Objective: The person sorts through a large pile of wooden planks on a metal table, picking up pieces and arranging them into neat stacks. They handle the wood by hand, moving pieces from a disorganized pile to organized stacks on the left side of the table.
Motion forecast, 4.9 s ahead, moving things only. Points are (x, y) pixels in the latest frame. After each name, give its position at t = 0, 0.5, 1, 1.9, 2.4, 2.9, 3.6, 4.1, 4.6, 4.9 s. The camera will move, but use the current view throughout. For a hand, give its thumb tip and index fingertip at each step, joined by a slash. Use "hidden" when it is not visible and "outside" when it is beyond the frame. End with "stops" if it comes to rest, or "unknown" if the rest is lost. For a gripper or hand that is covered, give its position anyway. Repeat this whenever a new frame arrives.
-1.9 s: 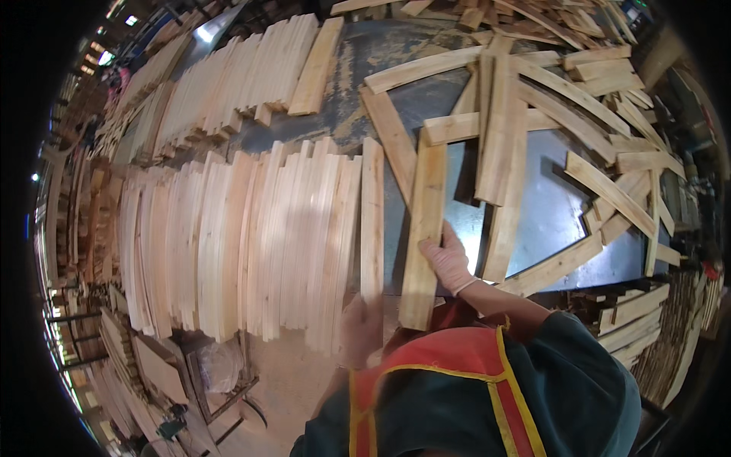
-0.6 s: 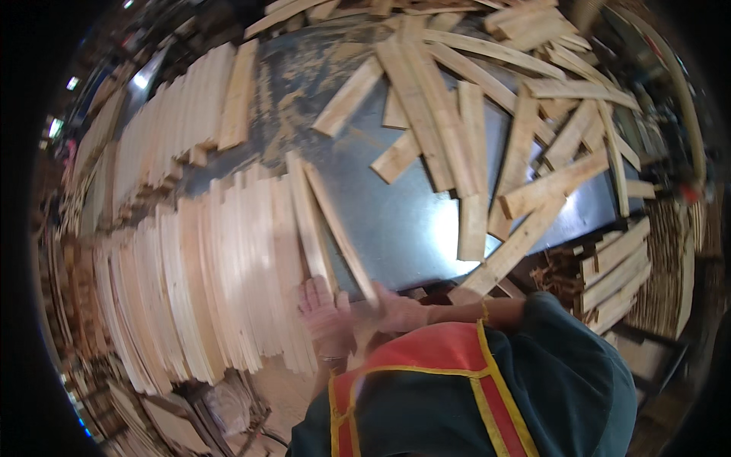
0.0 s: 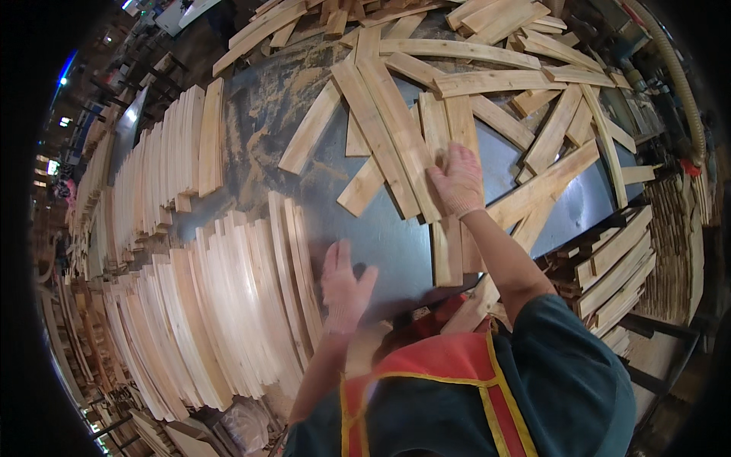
pair of wooden planks: (387, 137) (372, 147) (369, 239) (302, 264) (297, 259) hidden hidden hidden hidden hidden
tan wooden plank: (466, 171) (434, 189) (383, 240) (330, 266) (310, 257) hidden hidden hidden hidden hidden
pale wooden plank: (441, 192) (441, 192) (441, 192) (441, 192) (441, 192) (326, 257) (307, 253) hidden hidden hidden
knotty wooden plank: (546, 185) (546, 185) (546, 185) (546, 185) (546, 185) (546, 185) (534, 188) (568, 231) (490, 214) (359, 265)
light wooden plank: (365, 184) (365, 184) (365, 184) (365, 184) (365, 184) (365, 184) (365, 184) (455, 194) (413, 254) (347, 279)
left hand: (371, 269)/(342, 242) (386, 205)/(369, 196) (411, 332)/(387, 316) (329, 327)/(302, 309) (336, 325)/(302, 309) (332, 322)/(301, 302) (374, 249)/(354, 215) (404, 291)/(385, 259) (379, 329)/(385, 304) (387, 351)/(368, 326)
right hand: (436, 167)/(455, 143) (430, 185)/(426, 170) (361, 260)/(373, 203) (333, 277)/(322, 255) (327, 277)/(324, 249) (329, 285)/(334, 258) (535, 175)/(562, 180) (563, 233)/(566, 213) (475, 244)/(476, 205) (365, 290)/(362, 276)

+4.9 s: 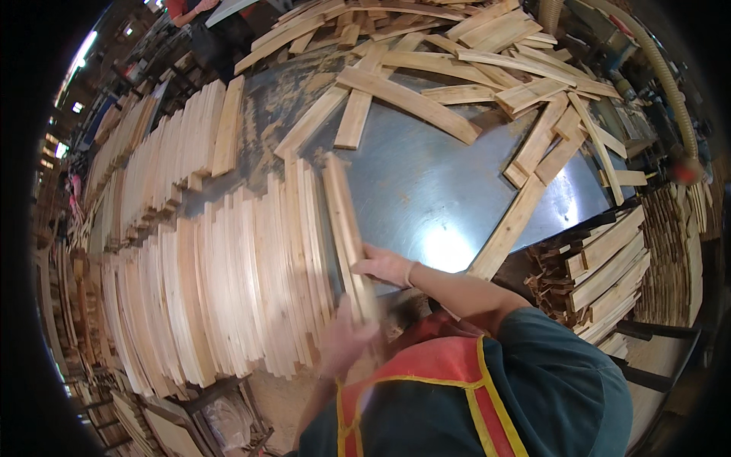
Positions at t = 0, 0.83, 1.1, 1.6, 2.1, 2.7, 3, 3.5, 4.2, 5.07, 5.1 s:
knotty wooden plank: (354, 238) (330, 226) hidden hidden hidden hidden hidden hidden hidden hidden hidden
long wooden plank: (508, 228) (395, 168) (352, 201) (335, 233) hidden hidden hidden hidden hidden hidden hidden
light wooden plank: (342, 242) (321, 226) hidden hidden hidden hidden hidden hidden hidden hidden hidden
light wooden plank: (359, 103) (359, 103) (359, 103) (359, 103) (359, 103) (359, 103) (360, 103) (385, 119) (352, 226) hidden hidden
brownish wooden plank: (409, 103) (409, 103) (409, 103) (409, 103) (409, 103) (409, 103) (409, 103) (404, 114) (361, 226) hidden hidden
pair of wooden planks: hidden (436, 72) (417, 81) (413, 129) (414, 199) (341, 224) (341, 224) (341, 224) hidden hidden hidden
yellowish wooden plank: hidden hidden hidden (468, 65) (468, 65) (468, 65) (452, 57) (433, 115) (374, 219) hidden hidden
left hand: (375, 327)/(358, 303) (404, 230)/(382, 217) (377, 238)/(363, 231) (346, 287)/(317, 266) (355, 287)/(323, 266) (361, 263)/(335, 234) (385, 166)/(364, 142) (421, 156)/(409, 147) (402, 289)/(368, 265) (468, 227)/(445, 196) (466, 227)/(446, 196)
right hand: (358, 267)/(357, 257) (409, 195)/(412, 178) (404, 75)/(406, 50) (466, 173)/(453, 138) (445, 243)/(446, 200) (404, 117)/(414, 110) (463, 92)/(468, 67) (442, 137)/(439, 119) (372, 270)/(381, 247) (460, 136)/(458, 113) (451, 122)/(449, 95)

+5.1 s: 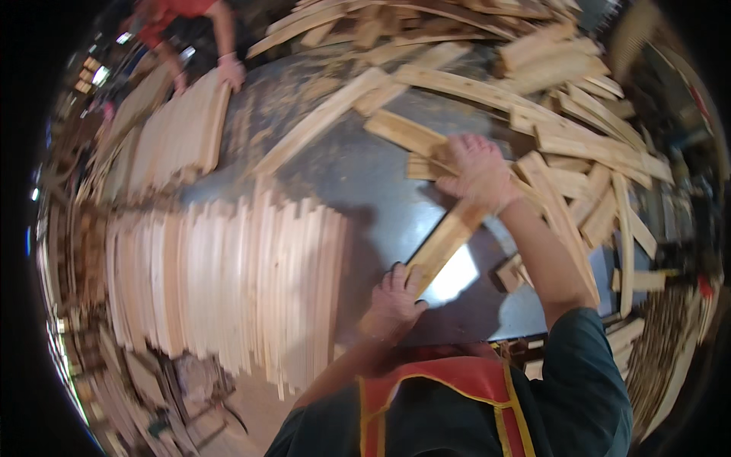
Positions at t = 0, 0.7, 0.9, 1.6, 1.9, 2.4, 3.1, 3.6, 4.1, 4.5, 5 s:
yellowish wooden plank: (440, 246) (347, 291) (348, 300) hidden hidden hidden hidden hidden hidden hidden hidden
tan wooden plank: (445, 152) (388, 277) (357, 293) hidden hidden hidden hidden hidden hidden hidden hidden
bundle of wooden planks: hidden (312, 304) (318, 310) (347, 293) (355, 285) (273, 182) (334, 290) (322, 273) (221, 177) (195, 141) (184, 138)
left hand: (426, 304)/(414, 266) (319, 356)/(296, 347) (263, 375)/(249, 380) (349, 364)/(347, 355) (335, 288)/(309, 283) (277, 270)/(204, 221) (295, 321)/(287, 301) (323, 357)/(285, 321) (206, 215)/(210, 197) (174, 152)/(181, 156) (173, 176)/(160, 166)
right hand: (442, 187)/(451, 148) (383, 269)/(392, 250) (349, 300)/(361, 279) (378, 270)/(389, 246) (390, 264)/(399, 241) (411, 205)/(425, 157) (392, 305)/(401, 274) (367, 316)/(363, 297) (243, 168)/(252, 156) (198, 135)/(205, 129) (281, 148)/(295, 118)

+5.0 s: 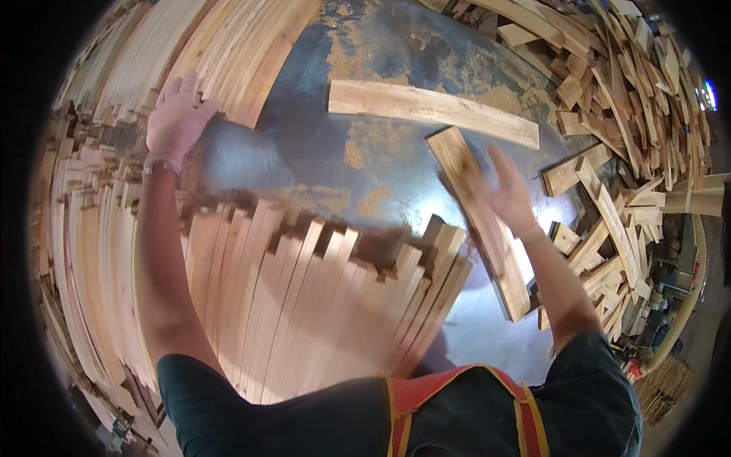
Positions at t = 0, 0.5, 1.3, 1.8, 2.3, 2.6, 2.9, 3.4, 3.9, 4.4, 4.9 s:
long pale wooden plank: (434, 106) (434, 106) (434, 106) (433, 105) (498, 234) (523, 159) (443, 59) (440, 58) hidden hidden hidden
long wooden plank: (480, 223) (473, 275) (463, 285) (466, 237) hidden hidden hidden hidden hidden hidden hidden
wide bundle of wooden planks: (326, 314) (326, 314) (377, 310) (379, 268) (401, 255) (430, 166) (361, 53) (356, 46) stops
pale wooden plank: hidden hidden hidden hidden hidden hidden hidden (566, 252) (479, 318) (401, 346) (249, 355)
light wooden plank: hidden hidden hidden hidden hidden hidden hidden (639, 281) (589, 338) (498, 306) (250, 417)
left hand: (210, 102)/(188, 71) (205, 392)/(193, 402) (315, 370)/(307, 359) (333, 335)/(303, 324) (342, 341)/(315, 326) (350, 194)/(327, 173) (314, 117)/(292, 87) (391, 270)/(384, 225) (442, 358)/(443, 322) (362, 397)/(351, 374) (219, 386)/(200, 381)
right hand: (470, 179)/(493, 144) (468, 328)/(468, 292) (458, 317)/(461, 279) (498, 155)/(503, 116) (478, 316)/(488, 285) (493, 208)/(494, 190) (410, 88)/(432, 83) (533, 240)/(539, 189) (503, 317)/(510, 284) (521, 314)/(529, 277) (283, 357)/(297, 325)

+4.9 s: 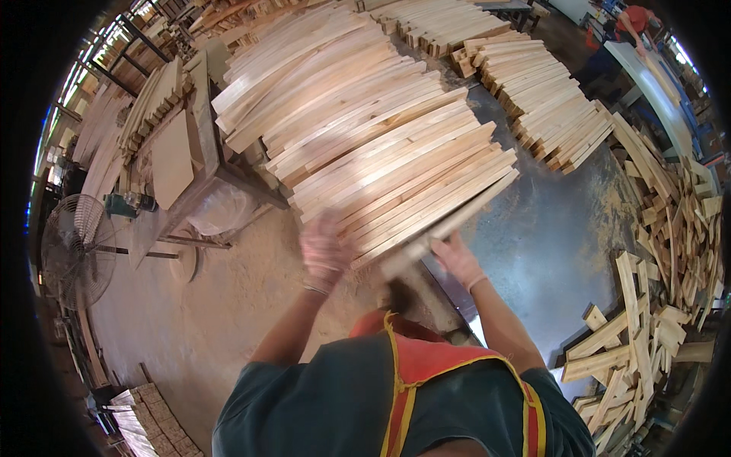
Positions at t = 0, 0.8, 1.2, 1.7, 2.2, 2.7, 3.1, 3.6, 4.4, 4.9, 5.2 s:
bundle of wooden planks: (405, 189) (449, 212) (449, 222) (447, 231) (506, 160) (538, 76) stops
long wooden plank: hidden hidden hidden hidden hidden (650, 230) (634, 217) (570, 240) (426, 150) hidden hidden
yellowish wooden plank: hidden hidden hidden hidden hidden hidden hidden hidden (598, 311) (590, 311) (556, 295)
pale wooden plank: hidden hidden hidden hidden hidden hidden hidden hidden (626, 370) (626, 370) (627, 344)
left hand: (347, 233)/(336, 215) (353, 260)/(361, 264) (380, 219)/(368, 216) (401, 248)/(394, 223) (465, 174)/(459, 142) (496, 59)/(498, 60) (457, 68)/(453, 59) (381, 220)/(369, 180) (355, 184)/(359, 158) (492, 278)/(519, 250) (492, 289)/(513, 263)
right hand: (438, 243)/(447, 240) (478, 220)/(484, 219) (478, 231)/(498, 230) (477, 254)/(496, 247) (537, 191)/(537, 184) (551, 86)/(558, 97) (575, 172)/(588, 164) (559, 249)/(569, 239) (426, 191)/(433, 175) (544, 293)/(556, 275) (614, 345)/(628, 359)

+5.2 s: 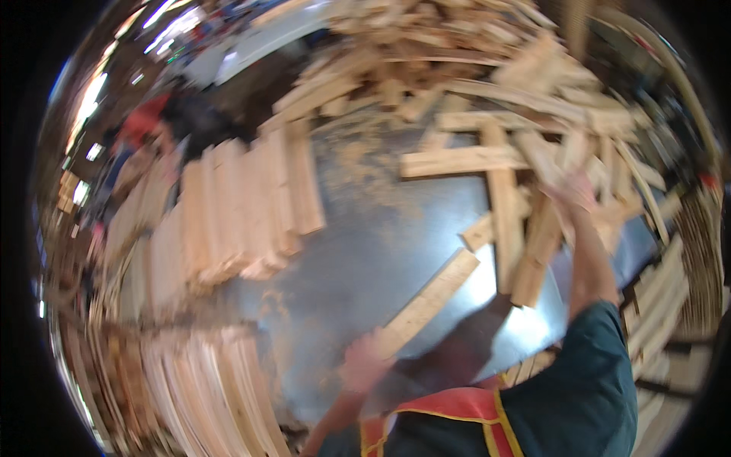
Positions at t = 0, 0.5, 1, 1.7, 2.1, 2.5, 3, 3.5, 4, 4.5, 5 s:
yellowish wooden plank: (425, 305) (357, 308) (303, 366) (254, 372) hidden hidden hidden hidden hidden hidden hidden
pale wooden plank: (551, 177) (434, 305) (308, 365) (268, 372) hidden hidden hidden hidden hidden hidden hidden
knotty wooden plank: (463, 161) (463, 161) (480, 164) (503, 168) (469, 199) (413, 237) (314, 350) (289, 357) (278, 383) hidden hidden
knotty yellowish wooden plank: hidden hidden hidden (574, 162) (574, 162) (495, 184) (360, 335) (297, 359) (291, 383) hidden hidden
tan wooden plank: hidden hidden hidden (532, 238) (532, 238) (532, 238) (532, 238) (532, 238) (501, 264) (468, 303) (333, 336)
pale wooden plank: hidden hidden hidden (582, 214) (582, 214) (582, 214) (582, 214) (582, 214) (582, 214) (574, 226) (409, 346)
left hand: (396, 358)/(381, 326) (376, 366)/(377, 343) (332, 411)/(311, 386) (311, 388)/(284, 366) (406, 360)/(380, 329) (430, 321)/(404, 286) (353, 403)/(352, 386) (315, 397)/(290, 385) (385, 359)/(358, 329) (431, 359)/(418, 324) (346, 393)/(330, 374)
right hand: (545, 191)/(572, 169) (440, 310)/(443, 292) (316, 368)/(321, 358) (515, 199)/(529, 177) (491, 272)/(495, 244) (500, 197)/(479, 169) (403, 316)/(402, 303) (372, 336)/(372, 319) (479, 306)/(479, 301) (562, 227)/(578, 216) (402, 386)/(404, 350)

